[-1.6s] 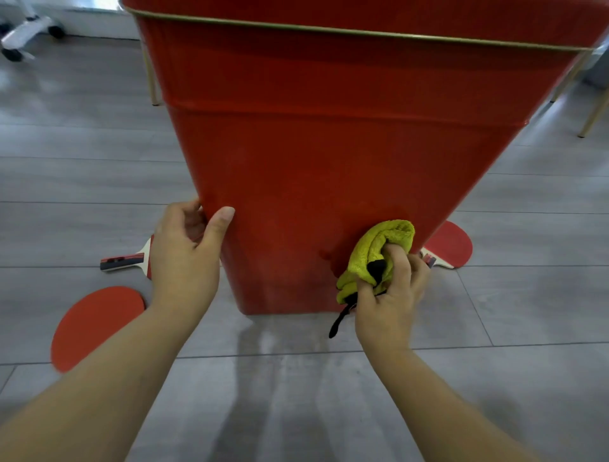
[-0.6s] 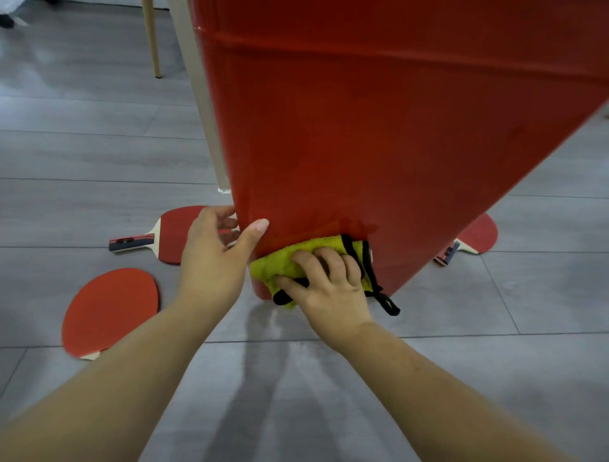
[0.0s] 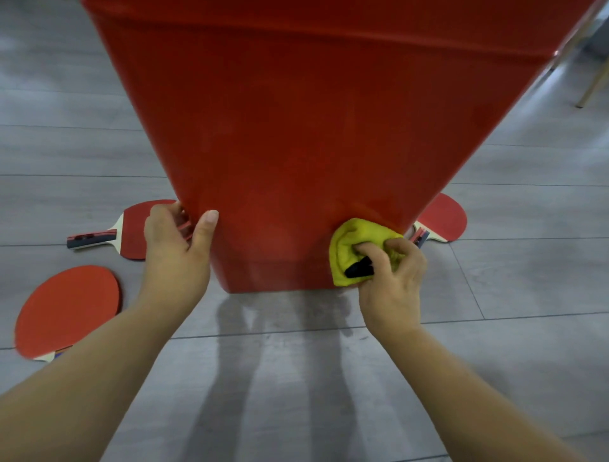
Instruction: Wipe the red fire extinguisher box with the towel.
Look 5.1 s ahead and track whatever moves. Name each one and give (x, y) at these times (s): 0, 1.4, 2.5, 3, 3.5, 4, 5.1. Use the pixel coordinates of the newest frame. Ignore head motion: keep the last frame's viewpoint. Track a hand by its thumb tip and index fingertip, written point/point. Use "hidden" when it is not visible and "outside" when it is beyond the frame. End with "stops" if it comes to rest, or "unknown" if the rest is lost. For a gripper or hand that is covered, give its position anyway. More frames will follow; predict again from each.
yellow-green towel with black trim: (362, 250) (262, 271) (363, 271) (313, 279) (238, 275) (266, 287) (339, 291)
left hand: (209, 208)/(189, 202) (205, 222)/(189, 201) (210, 222)/(194, 209) (208, 229)/(199, 223) (198, 229)/(200, 221) (202, 245)/(204, 227) (243, 262)/(218, 231)
right hand: (375, 275)/(362, 242) (241, 281)/(234, 278) (363, 303)/(367, 263) (307, 294)/(328, 265) (245, 305)/(231, 270) (253, 308)/(243, 299) (356, 312)/(335, 287)

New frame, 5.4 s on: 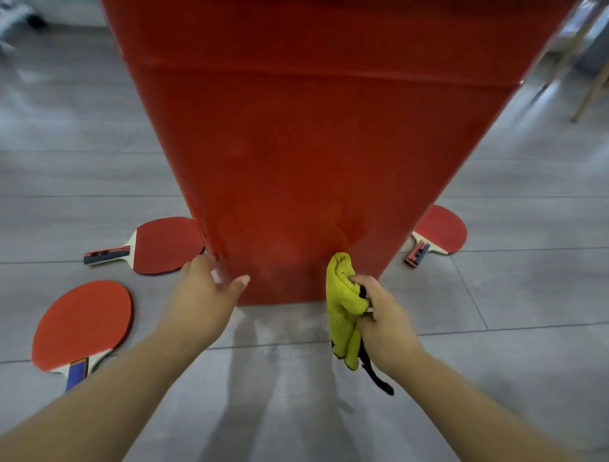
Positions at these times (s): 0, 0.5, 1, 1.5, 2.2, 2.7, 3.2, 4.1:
yellow-green towel with black trim: (345, 307) (360, 230) hidden outside outside stops
red fire extinguisher box: (314, 129) (314, 129) (314, 129) (314, 129) (332, 150) (328, 145) (338, 143) (353, 125)
left hand: (245, 270)/(221, 253) (243, 185)/(227, 178) unknown
right hand: (360, 311)/(339, 283) (394, 249)/(354, 182) unknown

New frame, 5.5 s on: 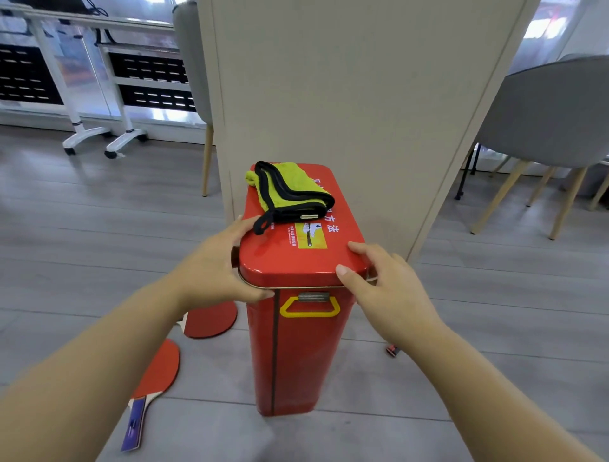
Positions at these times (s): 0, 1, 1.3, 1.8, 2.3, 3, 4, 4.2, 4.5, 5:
yellow-green towel with black trim: (287, 192) (286, 197) (325, 214) (394, 275) (367, 279) (291, 300) (380, 324) (390, 332) (368, 332) (304, 330)
left hand: (276, 295)/(279, 215) (240, 217)/(237, 199) (246, 232)/(244, 217) (257, 244)/(267, 245) (247, 246)/(265, 239) (242, 258)/(259, 243) (297, 310)/(289, 263) (300, 320)/(288, 264) (299, 287)/(291, 261) (294, 292)/(291, 261)
right hand: (340, 262)/(347, 235) (289, 199)/(307, 195) (321, 225)/(331, 204) (375, 304)/(407, 263) (348, 295)/(370, 264) (255, 313)/(239, 298) (362, 334)/(371, 301) (371, 340)/(383, 307) (345, 338)/(364, 300) (284, 338)/(302, 303)

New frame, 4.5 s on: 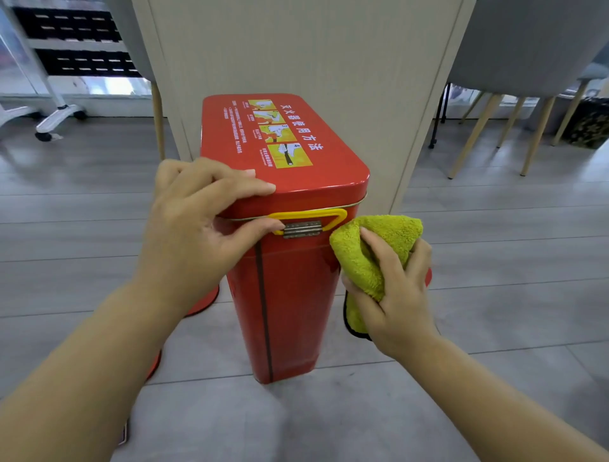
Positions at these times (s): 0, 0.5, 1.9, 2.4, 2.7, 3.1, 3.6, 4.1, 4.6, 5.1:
yellow-green towel with black trim: (375, 257) (298, 268) (270, 297) (313, 292) (337, 311) (259, 321) (298, 320) (283, 331) (270, 356) (336, 334)
left hand: (282, 213)/(267, 181) (276, 215)/(267, 176) (246, 253)/(197, 176) (233, 257)/(212, 210) (234, 265)/(221, 227) (237, 277)/(222, 237) (236, 284)/(220, 243) (244, 293)/(230, 262) (250, 299)/(240, 277) (262, 308)/(246, 293)
right hand: (346, 275)/(363, 227) (272, 286)/(289, 240) (261, 305)/(256, 275) (298, 299)/(303, 274) (307, 317)/(342, 284) (254, 334)/(241, 305) (301, 319)/(291, 307) (284, 337)/(278, 318) (263, 357)/(249, 350) (335, 349)/(332, 324)

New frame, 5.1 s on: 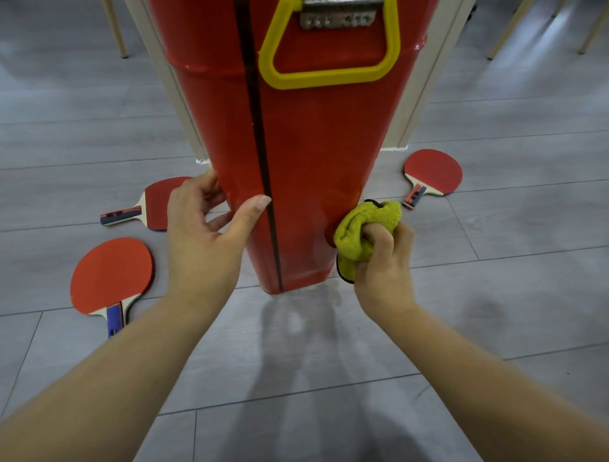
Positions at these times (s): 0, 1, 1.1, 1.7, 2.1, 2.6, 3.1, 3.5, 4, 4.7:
yellow-green towel with black trim: (364, 235) (280, 272) (293, 265) (285, 271) (284, 285) (334, 268) (300, 285) (306, 286) (322, 285) (332, 270)
left hand: (265, 194)/(238, 174) (274, 206)/(228, 171) (274, 206)/(229, 172) (275, 208)/(229, 173) (275, 209)/(230, 173) (275, 212)/(231, 176) (275, 211)/(231, 173) (275, 210)/(228, 170) (272, 211)/(232, 181) (263, 221)/(230, 204)
right hand: (363, 253)/(359, 223) (285, 275)/(273, 270) (302, 272)/(292, 263) (297, 286)/(283, 269) (281, 291)/(265, 290) (340, 272)/(326, 265) (302, 292)/(284, 285) (306, 303)/(288, 297) (321, 297)/(306, 286) (349, 305)/(331, 273)

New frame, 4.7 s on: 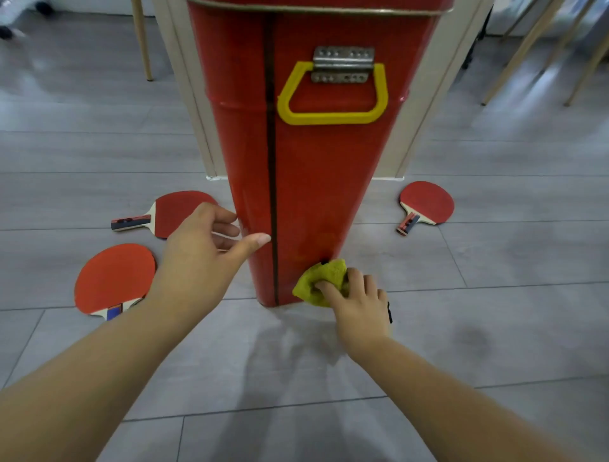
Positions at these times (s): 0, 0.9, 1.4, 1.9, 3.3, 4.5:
yellow-green towel with black trim: (325, 284) hidden outside outside stops
red fire extinguisher box: (306, 133) (306, 133) (306, 133) (301, 140) (265, 140) (267, 147)
left hand: (266, 231)/(238, 215) outside outside outside (160, 59)/outside (298, 4)/outside
right hand: (339, 321)/(324, 287) outside outside outside outside outside

